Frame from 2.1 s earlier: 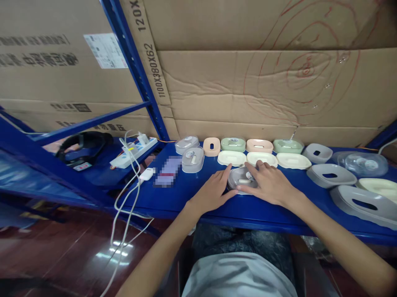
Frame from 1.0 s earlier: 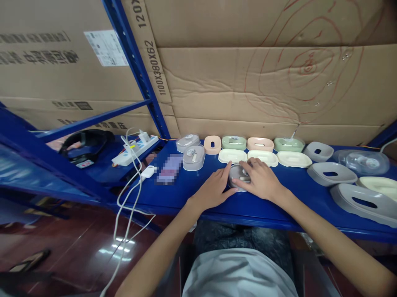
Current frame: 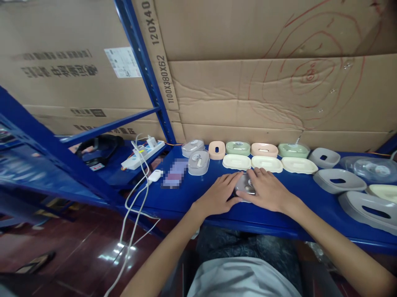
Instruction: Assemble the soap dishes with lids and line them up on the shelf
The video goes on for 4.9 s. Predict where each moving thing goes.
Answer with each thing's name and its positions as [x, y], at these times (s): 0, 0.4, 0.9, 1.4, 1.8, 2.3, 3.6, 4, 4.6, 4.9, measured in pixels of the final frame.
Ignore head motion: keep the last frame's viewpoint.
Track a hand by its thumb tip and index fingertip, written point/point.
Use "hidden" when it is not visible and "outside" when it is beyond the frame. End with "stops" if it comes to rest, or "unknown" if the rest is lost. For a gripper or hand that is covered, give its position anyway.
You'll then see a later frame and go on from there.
gray soap dish with clear lid: [246, 185] [244, 185] [241, 187] [241, 184] [228, 179] [217, 172] [223, 168] stops
peach slotted soap dish: [216, 149] [216, 149] [216, 149] [216, 149] [216, 149] [216, 149] [220, 148] [218, 148] [231, 138] [250, 165]
cream soap dish tray: [236, 162] [236, 162] [236, 162] [236, 162] [236, 162] [236, 162] [236, 162] [236, 162] [245, 167] [250, 185]
left hand: [244, 200]/[245, 175] [246, 203]/[246, 174] [240, 199]/[245, 172] [232, 191]/[241, 174] [222, 186]/[227, 174] [219, 186]/[218, 170] [225, 151]/[220, 145] [230, 154]/[223, 143] [234, 147]/[232, 130] [246, 178]/[259, 157]
right hand: [237, 192]/[246, 175] [238, 191]/[247, 176] [232, 193]/[240, 173] [241, 194]/[245, 168] [232, 193]/[235, 174] [231, 192]/[227, 167] [253, 180]/[249, 169] [252, 181]/[248, 170] [252, 180]/[249, 174] [260, 192]/[257, 190]

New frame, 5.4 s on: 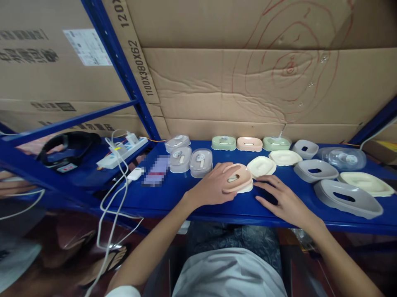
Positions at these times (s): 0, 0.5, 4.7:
left hand: [234, 191]/[244, 168] [236, 193]/[248, 171] [235, 196]/[231, 167]
right hand: [259, 197]/[252, 186] [257, 189]/[252, 171] [313, 137]/[313, 128]

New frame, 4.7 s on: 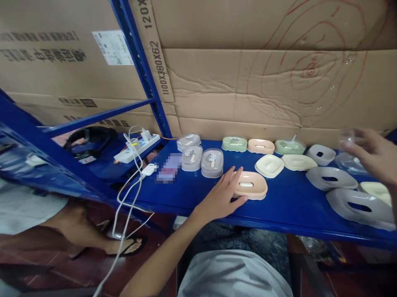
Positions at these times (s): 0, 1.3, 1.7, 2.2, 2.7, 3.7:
clear plastic lid: [349, 142] [247, 179] stops
left hand: [247, 199]/[244, 169] [246, 198]/[235, 164] [245, 198]/[236, 164] [245, 199]/[239, 165] [243, 197]/[239, 167] [244, 199]/[234, 165]
right hand: [334, 142]/[332, 133] [242, 194]/[240, 169] stops

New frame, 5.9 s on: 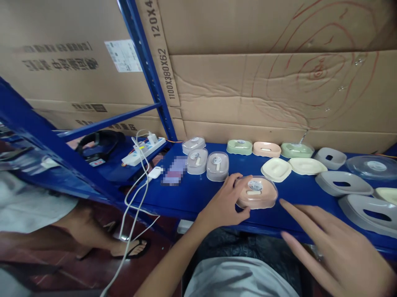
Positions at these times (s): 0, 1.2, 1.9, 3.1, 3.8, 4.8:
gray soap dish with clear lid: [218, 166] [219, 164] [220, 155] [220, 152] [220, 149] [221, 148]
gray soap dish with clear lid: [197, 161] [199, 157] [202, 150] [205, 146] stops
peach slotted soap dish: [257, 194] [240, 171] [239, 167] [239, 167] [239, 167] [229, 167]
clear plastic lid: [257, 189] [240, 166] [239, 163] [239, 163] [239, 163] [229, 163]
left hand: [249, 210]/[253, 178] [218, 177]/[216, 160] [218, 165]/[216, 149] [210, 150]/[197, 141] [219, 153]/[212, 140] [207, 147]/[198, 141]
right hand: [281, 237]/[275, 208] [245, 185]/[243, 167] [244, 179]/[243, 162] [244, 180]/[243, 162] [245, 180]/[243, 161] [240, 184]/[239, 165]

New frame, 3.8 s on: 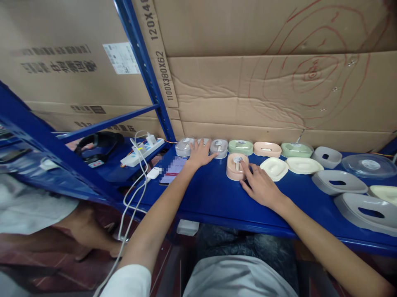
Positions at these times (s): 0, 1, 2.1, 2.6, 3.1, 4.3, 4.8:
peach slotted soap dish: [237, 167] [227, 167] [228, 167] [227, 167] [223, 168] [207, 162] [207, 162]
cream soap dish tray: [274, 169] [274, 169] [274, 169] [274, 169] [274, 169] [274, 169] [264, 163]
gray slotted soap dish: [339, 183] [339, 183] [339, 183] [335, 180] [339, 181] [291, 186] [283, 184]
clear plastic lid: [237, 163] [227, 163] [228, 163] [227, 163] [223, 164] [207, 158] [207, 158]
left hand: [217, 153]/[210, 140] [205, 147]/[196, 141] [233, 176]/[229, 158] [231, 178]/[229, 163] [228, 178]/[222, 163] [254, 177]/[256, 166] [270, 168]/[259, 162]
right hand: [242, 179]/[240, 160] [238, 183]/[237, 164] [292, 175]/[293, 161] [310, 180]/[314, 173] [310, 181]/[318, 177] [275, 192]/[271, 175] [286, 198]/[281, 185]

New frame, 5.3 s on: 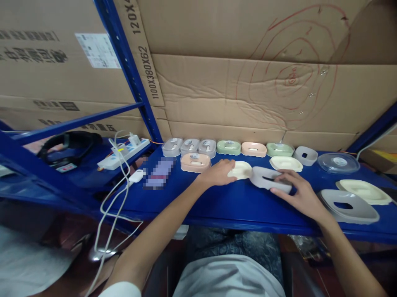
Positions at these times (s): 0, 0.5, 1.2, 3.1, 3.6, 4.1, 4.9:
cream soap dish tray: [239, 170] [235, 183] hidden hidden hidden hidden hidden
gray slotted soap dish: [270, 179] [243, 175] [240, 177] [244, 176] [240, 174] stops
left hand: [236, 178]/[236, 168] [234, 170]/[232, 154] [236, 191]/[236, 161] [244, 189]/[237, 161] [243, 189]/[237, 161] [242, 190]/[238, 159] [242, 191]/[236, 157]
right hand: [272, 188]/[274, 181] [245, 186]/[244, 165] [243, 189]/[238, 173] unknown

